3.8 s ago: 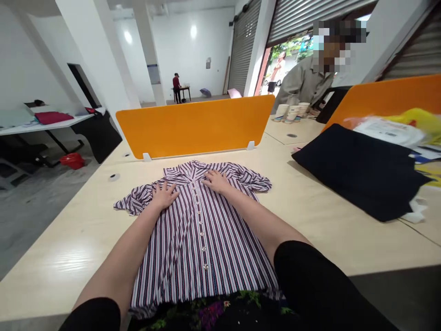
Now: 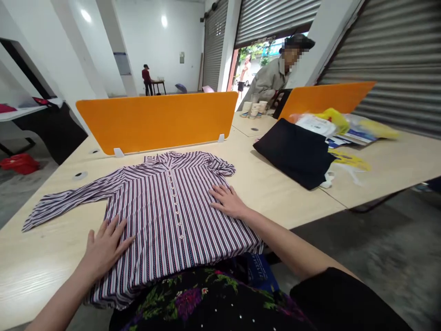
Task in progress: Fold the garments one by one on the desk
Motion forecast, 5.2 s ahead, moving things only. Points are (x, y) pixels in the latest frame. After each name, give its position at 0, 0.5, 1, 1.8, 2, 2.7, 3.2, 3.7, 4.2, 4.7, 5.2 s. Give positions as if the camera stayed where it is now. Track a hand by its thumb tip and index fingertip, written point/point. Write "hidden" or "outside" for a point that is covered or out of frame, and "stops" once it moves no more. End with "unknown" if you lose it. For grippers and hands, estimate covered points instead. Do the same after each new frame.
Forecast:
striped button-up shirt: (171, 221) (176, 215) (176, 214) (177, 213) (176, 215) (177, 212) (178, 213) (181, 215) stops
left hand: (131, 237)/(132, 220) (187, 195)/(183, 185) unknown
right hand: (211, 200)/(209, 190) (219, 163)/(217, 158) unknown

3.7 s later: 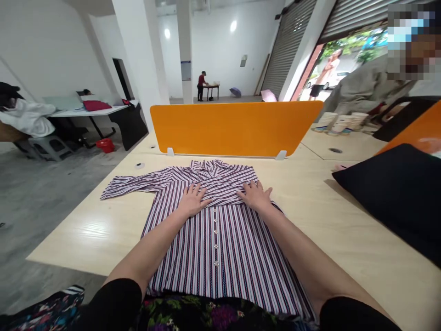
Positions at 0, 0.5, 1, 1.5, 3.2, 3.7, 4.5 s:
left hand: (209, 200)/(205, 188) (123, 193)/(127, 190) (106, 184)/(108, 184) (123, 186)/(119, 188) (132, 152)/(128, 146) (183, 189)/(182, 180) (185, 190)/(180, 179)
right hand: (234, 188)/(240, 182) (206, 203)/(206, 192) (206, 202)/(206, 191) unknown

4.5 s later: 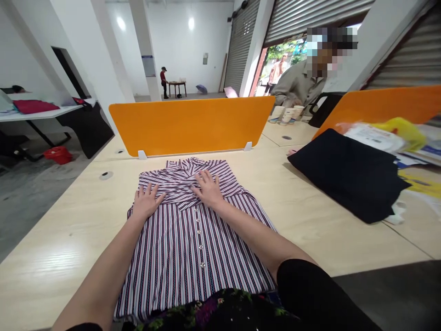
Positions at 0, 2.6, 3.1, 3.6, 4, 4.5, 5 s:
striped button-up shirt: (197, 228) (211, 300) (195, 210) (195, 210) (194, 213) stops
left hand: (164, 195)/(157, 184) outside/(60, 317) (133, 183)/(135, 184) (143, 244)/(149, 227) (126, 250)/(140, 235) (167, 231)/(178, 225) (192, 181)/(189, 176)
right hand: (193, 188)/(194, 176) (390, 319)/(346, 285) (252, 169)/(244, 172) (249, 230)/(239, 214) (256, 227)/(240, 221) (268, 241)/(269, 249) (267, 247)/(260, 233)

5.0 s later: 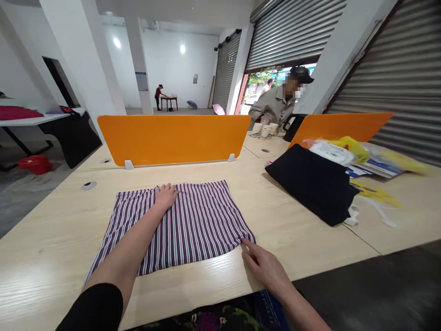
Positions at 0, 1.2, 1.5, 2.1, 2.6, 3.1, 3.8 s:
striped button-up shirt: (178, 225) (170, 228) (158, 230) (142, 229) (130, 258) (134, 258) (137, 254)
left hand: (178, 191)/(176, 186) (161, 241)/(162, 228) (141, 254)/(139, 238) (131, 270)/(127, 268) (67, 279)/(77, 261) (95, 281)/(104, 258) (111, 282)/(115, 258)
right hand: (247, 254)/(242, 240) (223, 220)/(229, 214) (192, 198)/(189, 192) (150, 253)/(145, 254) (139, 254)/(126, 251) (147, 210)/(143, 214) (137, 222)/(137, 210)

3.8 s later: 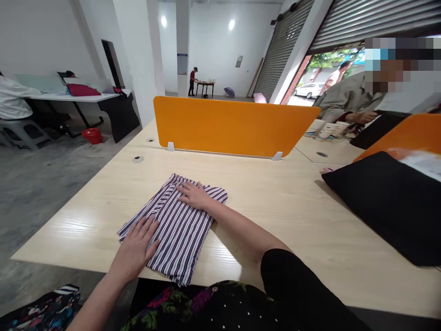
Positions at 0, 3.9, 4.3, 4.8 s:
navy blazer: (389, 202) (290, 216) (262, 226) (245, 229)
left hand: (157, 241)/(160, 223) (200, 204)/(197, 203) (218, 209)/(211, 183) unknown
right hand: (178, 198)/(177, 187) (266, 248)/(256, 234) (254, 259)/(246, 259) (272, 261)/(261, 257)

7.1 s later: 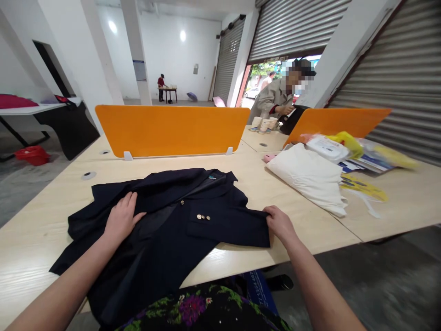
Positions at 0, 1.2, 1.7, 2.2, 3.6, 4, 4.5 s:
navy blazer: (162, 225) (164, 208) (173, 219) (186, 218) (186, 221) stops
right hand: (268, 217)/(259, 215) (208, 187)/(206, 175) (229, 193)/(231, 184) (244, 213)/(236, 201) (232, 223)/(230, 220) (228, 225)/(223, 212) (232, 225)/(227, 213)

